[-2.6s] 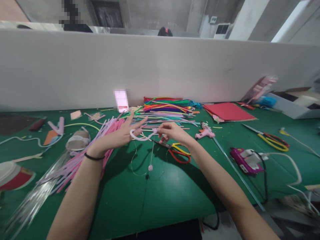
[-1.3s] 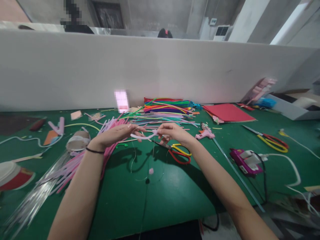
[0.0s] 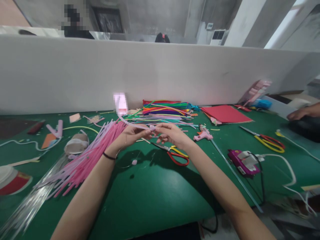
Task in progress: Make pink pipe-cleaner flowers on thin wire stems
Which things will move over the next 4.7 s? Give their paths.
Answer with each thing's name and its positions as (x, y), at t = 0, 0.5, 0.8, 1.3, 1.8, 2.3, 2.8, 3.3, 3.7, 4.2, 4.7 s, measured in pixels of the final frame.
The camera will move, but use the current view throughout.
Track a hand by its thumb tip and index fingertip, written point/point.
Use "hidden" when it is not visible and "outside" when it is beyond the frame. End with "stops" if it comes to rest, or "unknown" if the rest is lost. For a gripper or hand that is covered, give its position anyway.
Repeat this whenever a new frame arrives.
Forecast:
thin wire stem with pink buds: (134, 162) (139, 168) (134, 167) (145, 184) (134, 159) (161, 175) (156, 171) (157, 176) (155, 179) (155, 185) (154, 188)
pale pink pipe cleaner: (126, 122) (123, 117) (136, 111) (141, 111) (142, 103) (172, 108) (174, 108) (161, 107) (157, 107) (158, 110) (157, 115)
left hand: (151, 133)/(153, 132) (156, 132)/(153, 133) (156, 130)/(152, 133) (156, 131)/(159, 129) (147, 123)/(149, 124) (155, 136)/(154, 136) (153, 130)/(153, 132) (154, 135)/(155, 137) (156, 138)/(156, 141) (158, 142)/(156, 144) (159, 144)/(157, 147)
right hand: (155, 129)/(155, 130) (157, 125)/(156, 130) (156, 127)/(157, 132) (156, 129)/(155, 133) (158, 124)/(156, 122) (157, 131)/(156, 128) (158, 130)/(159, 124) (157, 133)/(156, 133) (157, 136)/(156, 137) (156, 139)/(155, 141) (157, 139)/(158, 142)

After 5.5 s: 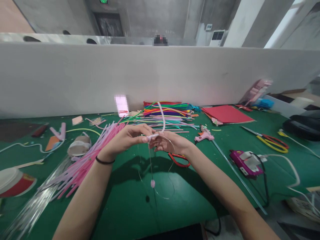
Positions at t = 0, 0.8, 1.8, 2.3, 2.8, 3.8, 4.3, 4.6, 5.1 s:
thin wire stem with pink buds: (153, 183) (141, 175) (140, 132) (114, 133) (111, 153) (107, 156) (105, 155) (107, 155) (107, 159)
pale pink pipe cleaner: (163, 119) (173, 117) (189, 111) (173, 130) (165, 132) (164, 136) (162, 136) (165, 135) (166, 137)
scissors with red and yellow handles: (174, 156) (174, 156) (174, 156) (174, 156) (172, 154) (174, 150) (168, 158) (168, 154) (168, 153)
left hand: (151, 140)/(153, 141) (149, 130)/(154, 131) (161, 132)/(162, 124) (158, 127)/(160, 128) (145, 141)/(148, 141) (144, 143)/(146, 144) (138, 140)/(143, 141) (143, 143)/(145, 145) (145, 143)/(146, 145)
right hand: (158, 134)/(152, 138) (147, 141)/(148, 134) (175, 114)/(168, 116) (156, 133)/(148, 143) (180, 157)/(175, 148) (173, 152)/(168, 140) (163, 175)/(163, 143) (167, 158)/(164, 144) (168, 157)/(166, 144)

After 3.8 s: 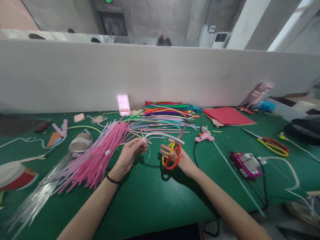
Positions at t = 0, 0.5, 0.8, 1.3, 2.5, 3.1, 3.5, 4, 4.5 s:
thin wire stem with pink buds: (108, 153) (106, 152) (108, 152) (108, 155) (113, 161) (115, 156) stops
pale pink pipe cleaner: (165, 135) (163, 135) (166, 134) (166, 137) (170, 143) (159, 140) stops
scissors with red and yellow handles: (174, 149) (168, 156) (168, 153) (168, 152) (167, 154) (166, 156) (167, 157) (168, 157) (173, 147)
left hand: (144, 141)/(146, 142) (139, 138)/(143, 139) (144, 141)/(146, 144) (146, 142)/(147, 144) (153, 146)/(153, 147) (153, 147)/(153, 150) (153, 146)/(153, 149) (153, 148)/(152, 151) (153, 147)/(153, 147)
right hand: (173, 151)/(169, 139) (162, 174)/(163, 142) (166, 157)/(164, 144) (168, 157)/(166, 144) (165, 156)/(166, 148) (165, 158)/(168, 156) (164, 158)/(170, 152) (167, 158)/(173, 157) (173, 150)/(177, 150)

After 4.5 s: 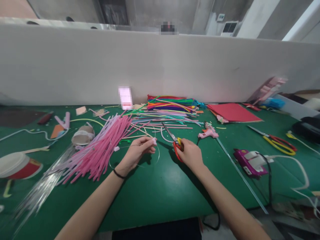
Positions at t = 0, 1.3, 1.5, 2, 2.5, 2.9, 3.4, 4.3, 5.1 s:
thin wire stem with pink buds: (117, 149) (124, 150) (124, 150) (128, 146) (129, 142) (130, 143) (133, 179) (147, 184) (149, 187)
left hand: (156, 142)/(156, 142) (165, 152)/(161, 154) (164, 152)/(161, 154) (165, 151)/(162, 153) (161, 148)/(159, 150) (163, 152)/(162, 149) (161, 154)/(159, 160) (164, 156)/(162, 159) (165, 158)/(163, 161)
right hand: (175, 145)/(180, 146) (163, 149)/(163, 150) (164, 147)/(163, 150) (164, 147)/(165, 151) (165, 145)/(163, 150) (165, 147)/(164, 151) (165, 147)/(162, 150) (167, 147)/(164, 149) (166, 148)/(165, 150)

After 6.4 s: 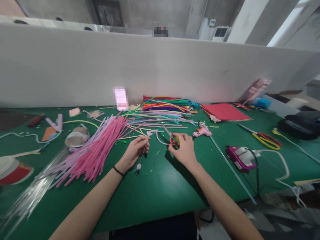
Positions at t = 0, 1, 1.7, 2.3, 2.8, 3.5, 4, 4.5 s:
thin wire stem with pink buds: (139, 167) (139, 171) (140, 172) (140, 172) (140, 172) (139, 172) (146, 183) (148, 181)
pale pink pipe cleaner: (159, 139) (162, 136) (169, 144) (166, 151) (164, 150) (159, 148) (152, 146) (140, 151)
scissors with red and yellow handles: (174, 139) (182, 144) stops
left hand: (149, 142)/(150, 140) (151, 142)/(151, 139) (145, 142)/(146, 142) (149, 147)/(152, 143) (151, 149)/(153, 146) (150, 147)/(151, 147) (149, 150)/(150, 150) (148, 150)/(148, 152)
right hand: (172, 145)/(174, 135) (170, 140)/(168, 142) (175, 138)/(173, 138) (169, 143)/(173, 149) (166, 144)/(168, 149) (163, 148)/(161, 148) (157, 152)/(155, 153) (153, 149)/(151, 150)

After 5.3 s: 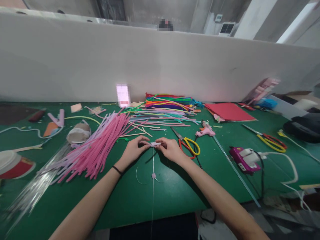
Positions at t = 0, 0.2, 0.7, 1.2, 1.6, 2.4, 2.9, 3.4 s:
thin wire stem with pink buds: (154, 175) (154, 175) (163, 174) (172, 167) (172, 167) (173, 169) stops
pale pink pipe cleaner: (148, 143) (149, 140) (147, 147) (154, 143) (149, 145) (148, 149) (143, 150) (162, 146)
left hand: (150, 146)/(150, 143) (152, 145)/(151, 142) (152, 146)/(153, 145) (151, 146)/(150, 138) (152, 147)/(152, 141) (153, 148)/(153, 139) (153, 147)/(153, 137) (152, 148)/(153, 147)

